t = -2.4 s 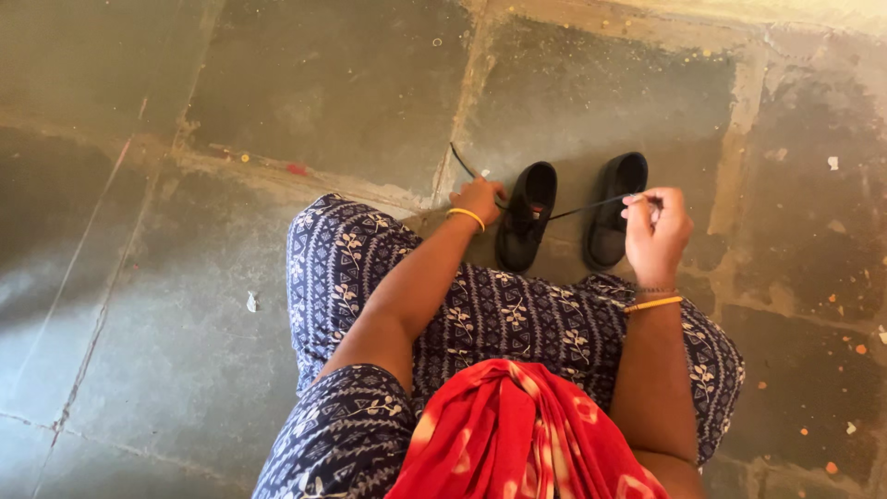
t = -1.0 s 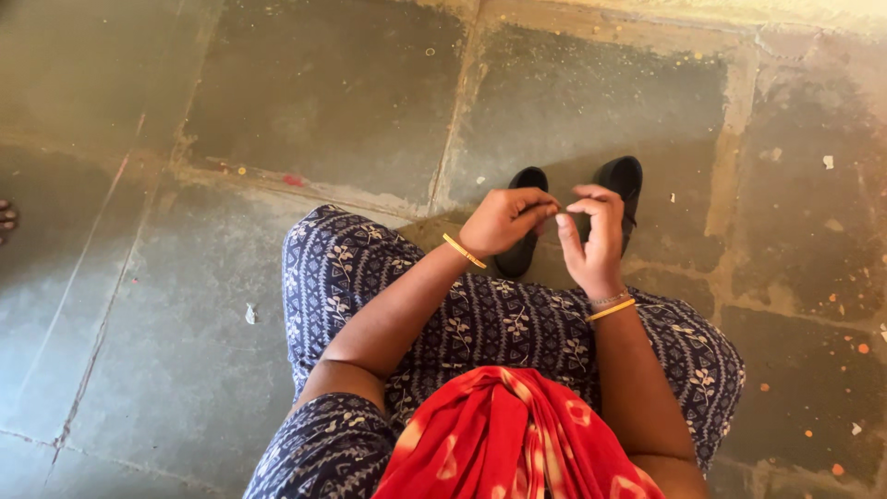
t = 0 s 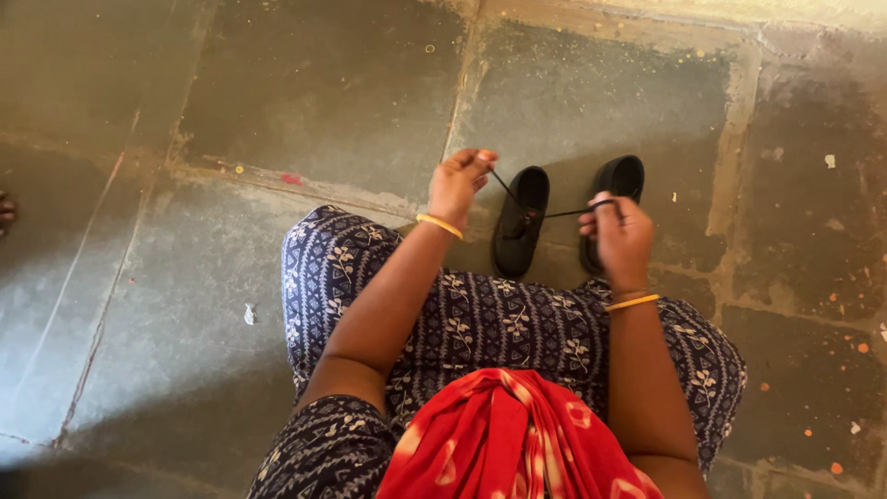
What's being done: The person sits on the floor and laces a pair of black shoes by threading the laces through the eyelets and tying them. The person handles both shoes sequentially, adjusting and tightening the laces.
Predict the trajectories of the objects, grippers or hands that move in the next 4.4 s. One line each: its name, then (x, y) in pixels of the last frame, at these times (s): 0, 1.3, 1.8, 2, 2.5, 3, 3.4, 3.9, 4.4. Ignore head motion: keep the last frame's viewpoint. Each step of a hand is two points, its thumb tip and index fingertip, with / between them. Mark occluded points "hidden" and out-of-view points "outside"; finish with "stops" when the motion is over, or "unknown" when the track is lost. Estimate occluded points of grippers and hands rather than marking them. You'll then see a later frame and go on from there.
left hand: (485, 155)/(492, 156) (521, 212)/(519, 191) (523, 215)/(536, 197) (523, 216)/(526, 211) (530, 214)/(528, 219) (529, 217)/(530, 213) (510, 214)/(510, 210) (523, 221)/(517, 212) (528, 222)/(527, 213)
right hand: (605, 196)/(595, 206) (547, 218)/(558, 191) (530, 242)/(531, 221) (526, 252)/(529, 215) (530, 235)/(532, 241) (660, 195)/(640, 210) (617, 191)/(621, 198) (542, 234)/(547, 230) (544, 231)/(553, 228)

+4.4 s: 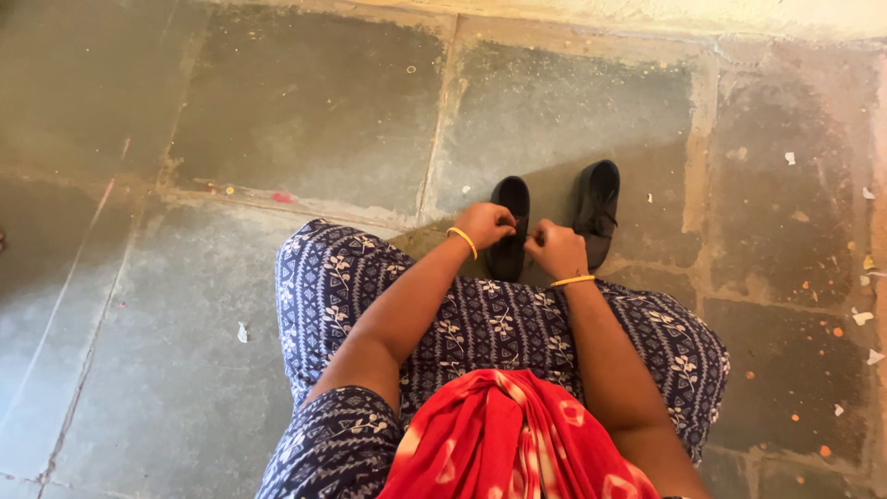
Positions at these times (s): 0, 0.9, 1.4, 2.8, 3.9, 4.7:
black lace-up shoe: (507, 229) (509, 232) (518, 240) (520, 251) (509, 232) (509, 228)
left hand: (512, 232)/(511, 224) (510, 227)/(503, 231) (522, 250)/(527, 242) (527, 263)/(523, 257) (513, 225)/(514, 226) (509, 233)/(511, 226)
right hand: (528, 240)/(537, 237) (541, 243)/(547, 238) (522, 241)/(521, 245) (564, 214)/(560, 193) (517, 242)/(527, 230) (521, 244)/(533, 241)

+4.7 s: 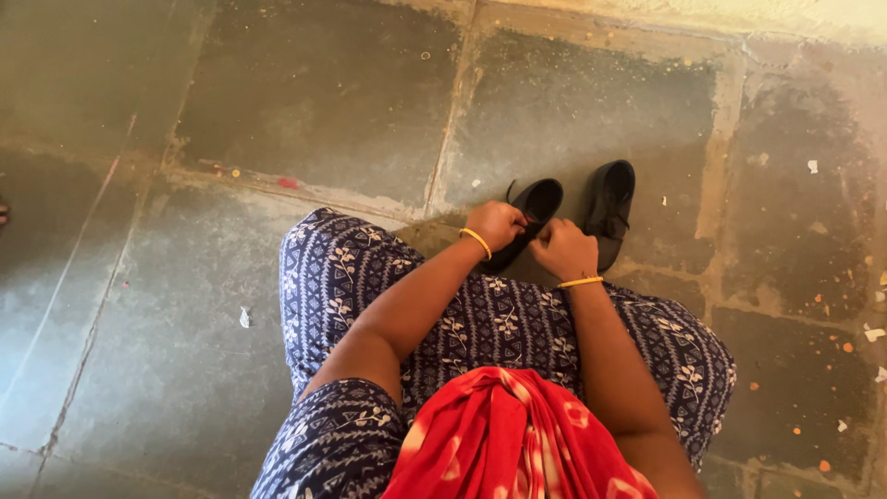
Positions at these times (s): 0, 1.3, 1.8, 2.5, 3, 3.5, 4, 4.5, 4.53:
right hand: (533, 241)/(546, 239) (503, 209)/(510, 204) (574, 210)/(570, 204) (554, 209)/(544, 205) (544, 211)/(537, 208) (541, 211)/(534, 211) (543, 212)/(535, 197) (522, 237)/(531, 232) (522, 236)/(531, 232)

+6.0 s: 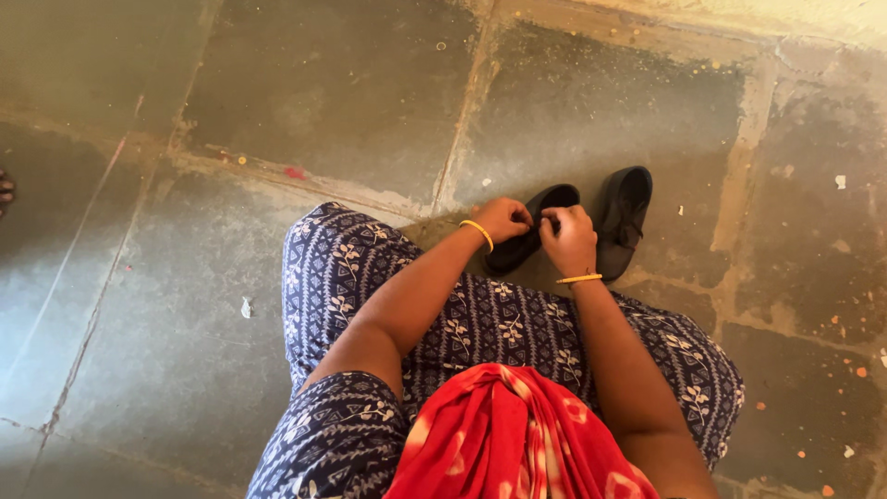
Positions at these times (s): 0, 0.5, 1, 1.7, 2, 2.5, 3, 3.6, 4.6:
right hand: (544, 220)/(546, 214) (538, 224)/(541, 220) (528, 237)/(538, 240) (524, 254)/(533, 249) (524, 239)/(531, 238) (594, 215)/(584, 220) (552, 242)/(556, 234) (556, 222)/(554, 203) (545, 225)/(553, 216)

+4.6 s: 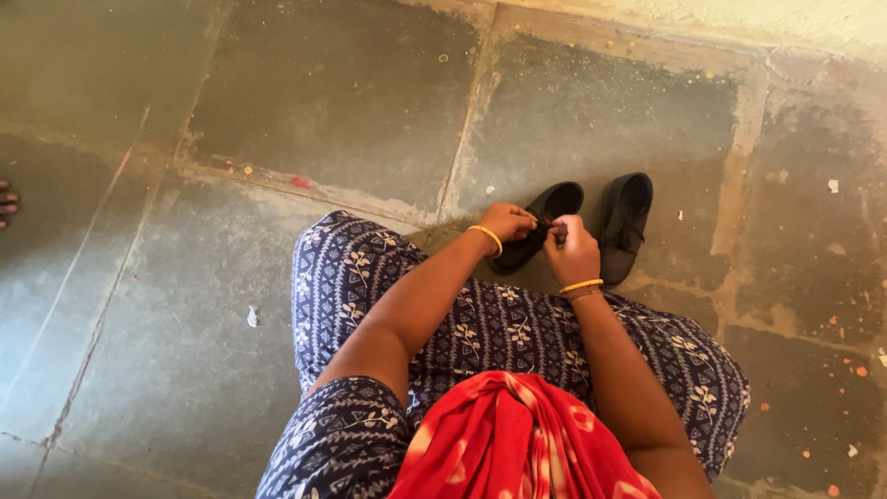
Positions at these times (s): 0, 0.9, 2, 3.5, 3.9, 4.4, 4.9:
left hand: (534, 223)/(535, 221) (531, 220)/(532, 219) (517, 208)/(515, 203) (521, 223)/(527, 217) stops

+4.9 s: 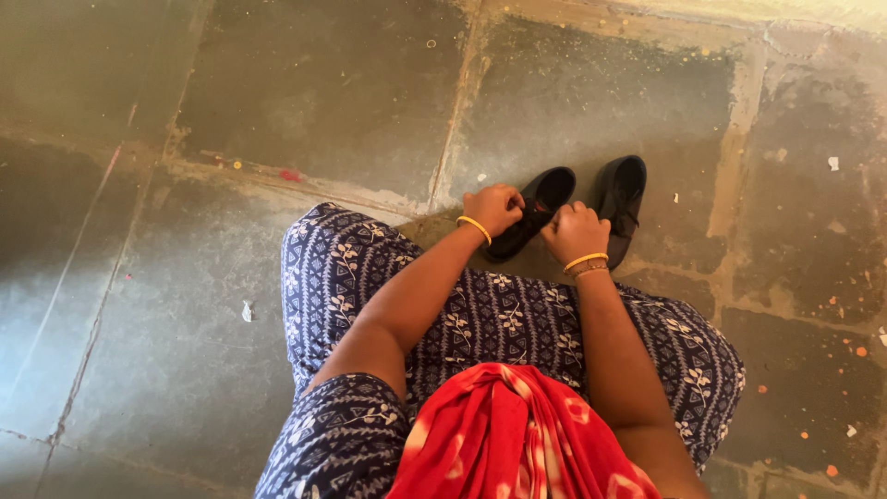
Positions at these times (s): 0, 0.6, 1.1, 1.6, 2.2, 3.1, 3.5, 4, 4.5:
black lace-up shoe: (529, 215) (535, 214) (499, 190) (480, 195) stops
black lace-up shoe: (617, 212) (617, 212) (589, 217) (547, 224) (550, 229) (547, 227) stops
left hand: (518, 213)/(518, 207) (540, 227)/(550, 194) (504, 215)/(520, 196) (532, 267)/(532, 216) (535, 266)/(544, 210) (534, 266)/(538, 207) (535, 266)/(539, 207) (540, 252)/(551, 224) (540, 225)/(535, 220)
right hand: (552, 224)/(562, 224) (617, 225)/(652, 204) (573, 238)/(615, 193) (558, 245)/(576, 211) (610, 187)/(612, 184) (554, 226)/(560, 219) (611, 193)/(607, 188) (568, 230)/(574, 210) (553, 252)/(564, 246)

